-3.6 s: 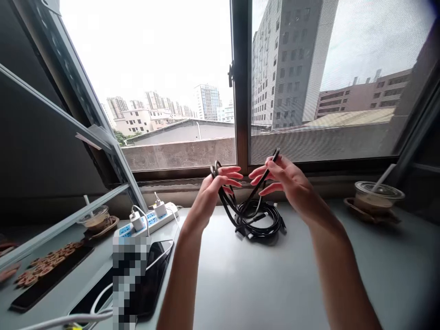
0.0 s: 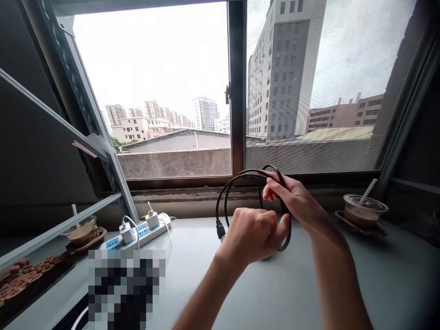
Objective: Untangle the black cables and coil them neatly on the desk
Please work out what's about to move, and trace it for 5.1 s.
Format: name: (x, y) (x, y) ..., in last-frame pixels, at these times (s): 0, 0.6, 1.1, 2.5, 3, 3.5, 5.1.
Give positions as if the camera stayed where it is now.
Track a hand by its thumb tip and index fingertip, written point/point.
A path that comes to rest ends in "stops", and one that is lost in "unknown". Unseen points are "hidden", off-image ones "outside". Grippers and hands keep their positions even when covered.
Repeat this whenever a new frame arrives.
black HDMI cable: (253, 188) (280, 218) (270, 234) (287, 186) (285, 187) (263, 190) (265, 201)
left hand: (284, 218)/(267, 237) (243, 202)/(240, 168) (264, 235)/(259, 194) (267, 203)/(274, 222) (267, 211)/(271, 239) unknown
right hand: (264, 180)/(256, 174) (264, 192)/(264, 187) (265, 192)/(267, 189) unknown

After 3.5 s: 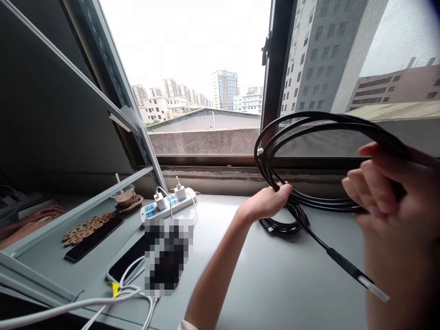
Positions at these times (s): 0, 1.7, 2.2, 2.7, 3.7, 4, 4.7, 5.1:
black HDMI cable: (327, 163) (326, 178) (310, 179) (299, 183) (311, 178) (301, 183) (284, 204) (283, 206)

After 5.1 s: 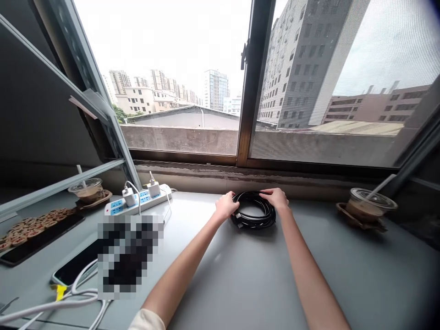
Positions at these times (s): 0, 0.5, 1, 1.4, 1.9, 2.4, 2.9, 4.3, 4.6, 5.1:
left hand: (237, 203)/(236, 196) (238, 202)/(234, 199) (231, 202)/(227, 197) (227, 202)/(225, 197) (223, 201)/(224, 197) (228, 205)/(231, 201) (223, 206)/(222, 205) (231, 212)/(226, 210) stops
right hand: (262, 193)/(265, 193) (262, 195)/(265, 194) (277, 199)/(278, 199) (273, 206)/(274, 205) (274, 206)/(274, 206) (275, 209)/(274, 209) (279, 212)/(275, 210) (275, 212)/(279, 207) stops

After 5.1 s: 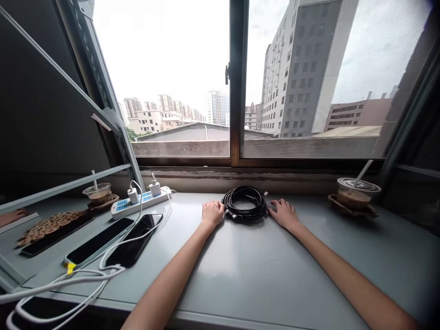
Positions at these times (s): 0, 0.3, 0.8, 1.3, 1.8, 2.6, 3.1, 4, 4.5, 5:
black HDMI cable: (245, 200) (245, 200) (245, 200) (245, 200) (244, 200) (220, 206) (189, 202) (181, 181) (261, 224) (257, 230)
bundle of coiled black cables: (245, 208) (245, 208) (245, 208) (245, 208) (244, 206) (217, 212) (187, 208) stops
left hand: (223, 205)/(220, 208) (220, 202)/(220, 205) (217, 201)/(218, 203) (225, 201)/(226, 204) (255, 224)/(256, 212) (233, 220)/(232, 205) (213, 202)/(206, 197) (205, 181)/(203, 180) (269, 240)/(267, 236) (236, 204)/(232, 205)

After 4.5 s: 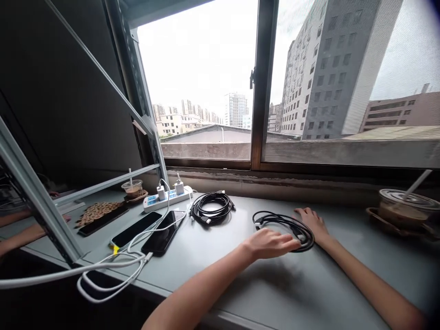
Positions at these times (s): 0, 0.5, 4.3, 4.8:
left hand: (295, 248)/(293, 244) (258, 207)/(254, 208) unknown
right hand: (295, 216)/(295, 212) (292, 215)/(296, 210) (316, 219)/(317, 218) (297, 227)/(299, 227)

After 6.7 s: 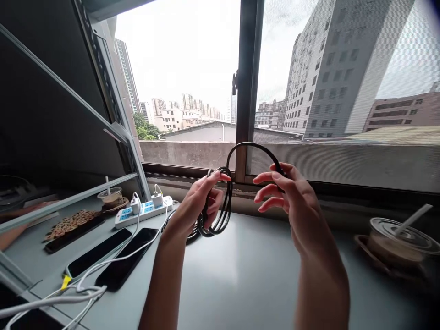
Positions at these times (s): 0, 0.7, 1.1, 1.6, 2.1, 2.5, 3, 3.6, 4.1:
black HDMI cable: (221, 197) (246, 194) (249, 193) (248, 181) (221, 200) (220, 193) (232, 189) (243, 180) (242, 196)
left hand: (222, 174)/(233, 180) (204, 167)/(214, 196) (146, 163)/(150, 191) (201, 166)/(214, 184) (209, 176)/(219, 177) (222, 171)/(234, 178) (216, 170)/(227, 193) (203, 176)/(201, 183) (183, 168)/(208, 198)
right hand: (270, 172)/(268, 174) (244, 192)/(247, 181) (306, 159)/(294, 186) (313, 167)/(292, 202) (215, 205)/(231, 226) (224, 190)/(236, 173) (247, 183)/(241, 179) (314, 159)/(301, 159) (336, 163)/(317, 168)

